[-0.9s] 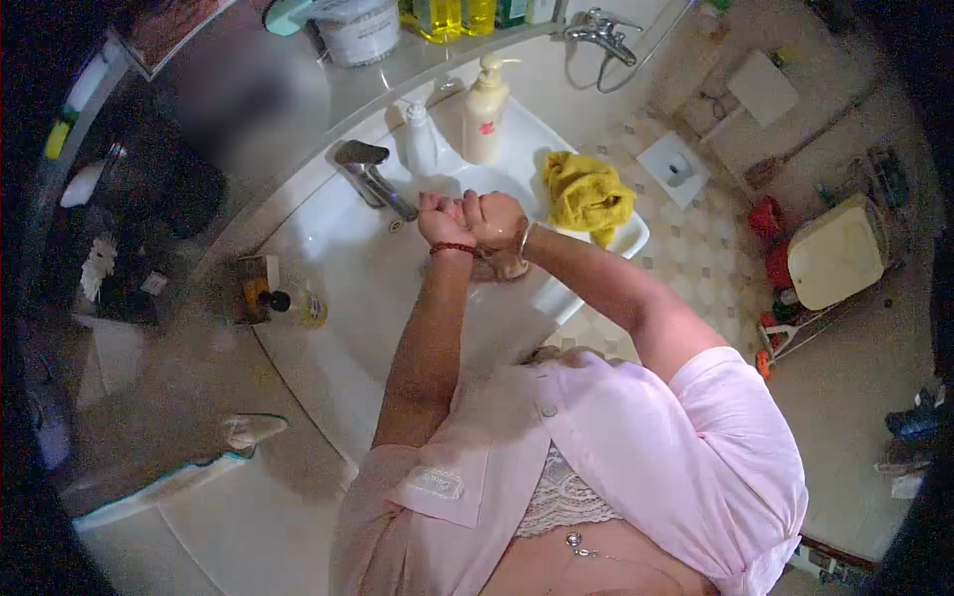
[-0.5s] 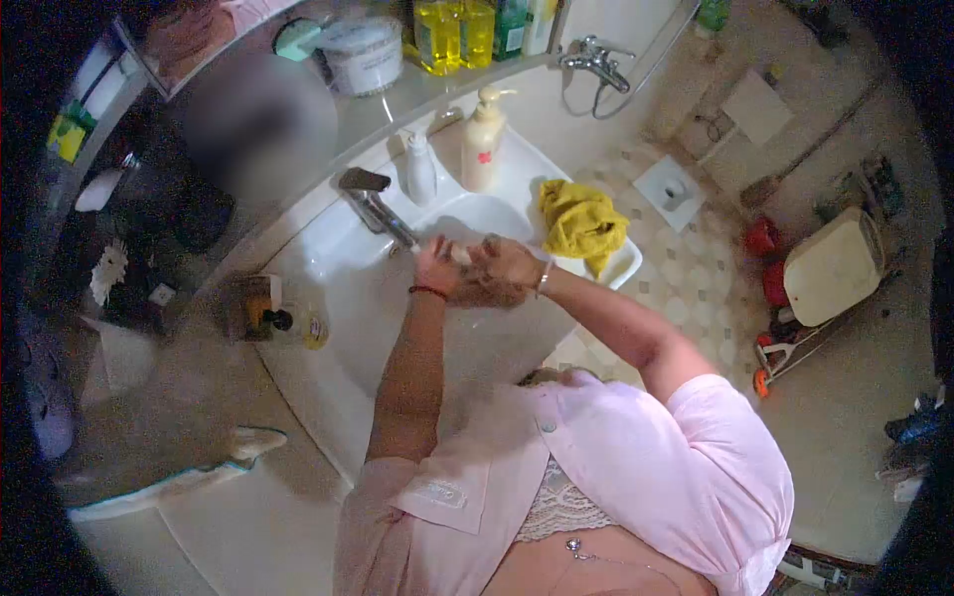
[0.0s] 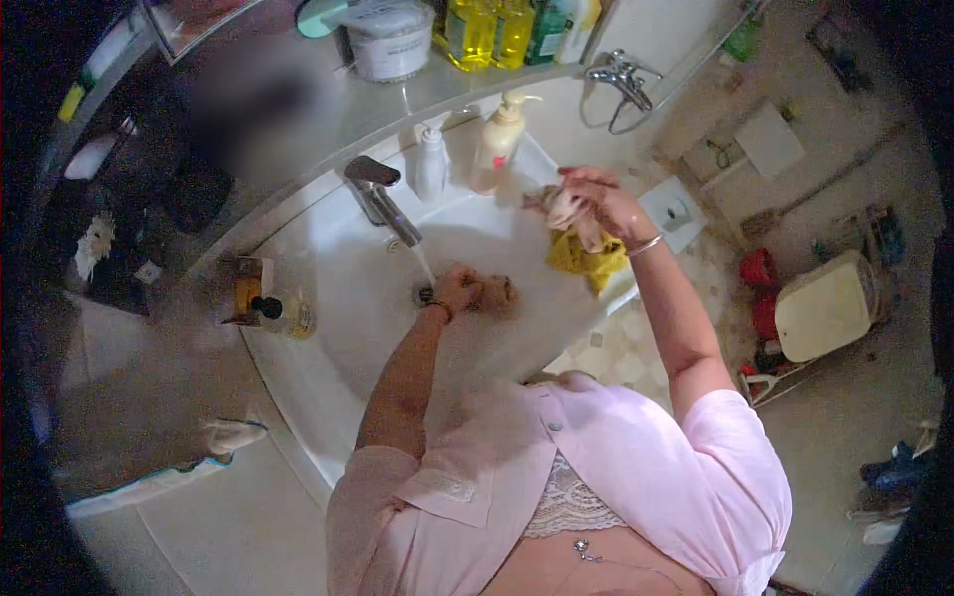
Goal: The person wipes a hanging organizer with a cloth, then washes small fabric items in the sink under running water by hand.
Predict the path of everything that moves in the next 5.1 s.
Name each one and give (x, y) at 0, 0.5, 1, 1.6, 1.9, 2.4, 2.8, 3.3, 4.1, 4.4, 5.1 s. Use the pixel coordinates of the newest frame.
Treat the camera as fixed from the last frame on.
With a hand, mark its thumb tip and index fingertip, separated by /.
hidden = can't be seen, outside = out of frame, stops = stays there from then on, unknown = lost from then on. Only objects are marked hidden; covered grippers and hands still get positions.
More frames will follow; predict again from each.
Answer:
beige sock: (572, 213) (553, 167) (535, 172) stops
beige sock: (493, 294) (438, 286) (454, 267) (425, 272) (418, 275) (440, 255) (404, 259) (431, 246) hidden hidden hidden
left hand: (471, 281)/(471, 273) (429, 286)/(423, 286) (428, 255)/(428, 259) (414, 261)/(412, 253) (394, 273)/(389, 272) (423, 257)/(428, 253) (401, 261)/(409, 255) (418, 243)/(436, 232) (431, 249)/(443, 237) (403, 244)/(415, 229) (438, 236)/(432, 228)
right hand: (572, 187)/(568, 184) (577, 140)/(577, 142) (548, 161)/(557, 151) (433, 264)/(430, 248) (430, 232)/(429, 233) (447, 210)/(451, 228) (396, 266)/(408, 261) (413, 262)/(419, 247) (430, 237)/(435, 229) (421, 246)/(428, 239) (415, 255)/(421, 235)

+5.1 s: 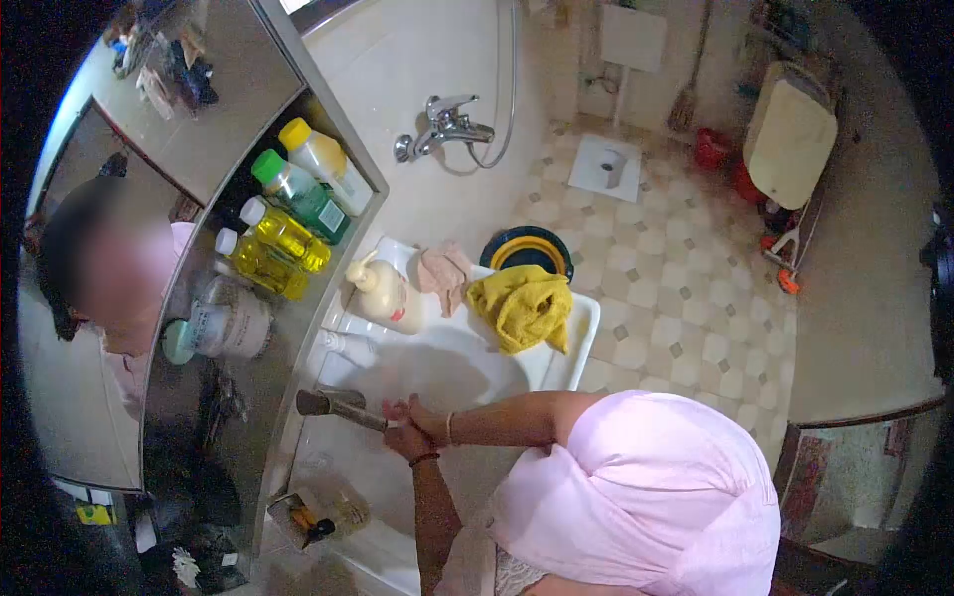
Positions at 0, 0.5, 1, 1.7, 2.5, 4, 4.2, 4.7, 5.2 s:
beige sock: hidden hidden hidden (448, 331) (438, 270) stops
left hand: (397, 406)/(392, 397) (390, 423)/(401, 421) (403, 438)/(416, 441) (419, 417)/(422, 407) (501, 396)/(493, 375) (406, 404)/(412, 398) (397, 427)/(402, 412) (417, 398)/(432, 390) (422, 443)/(411, 432)
right hand: (396, 423)/(390, 403) (417, 431)/(411, 426) (435, 449)/(440, 443) (432, 268)/(440, 259) (414, 426)/(406, 421) (398, 435)/(401, 425) (388, 445)/(387, 434) (422, 395)/(401, 380) (495, 446)/(474, 436)

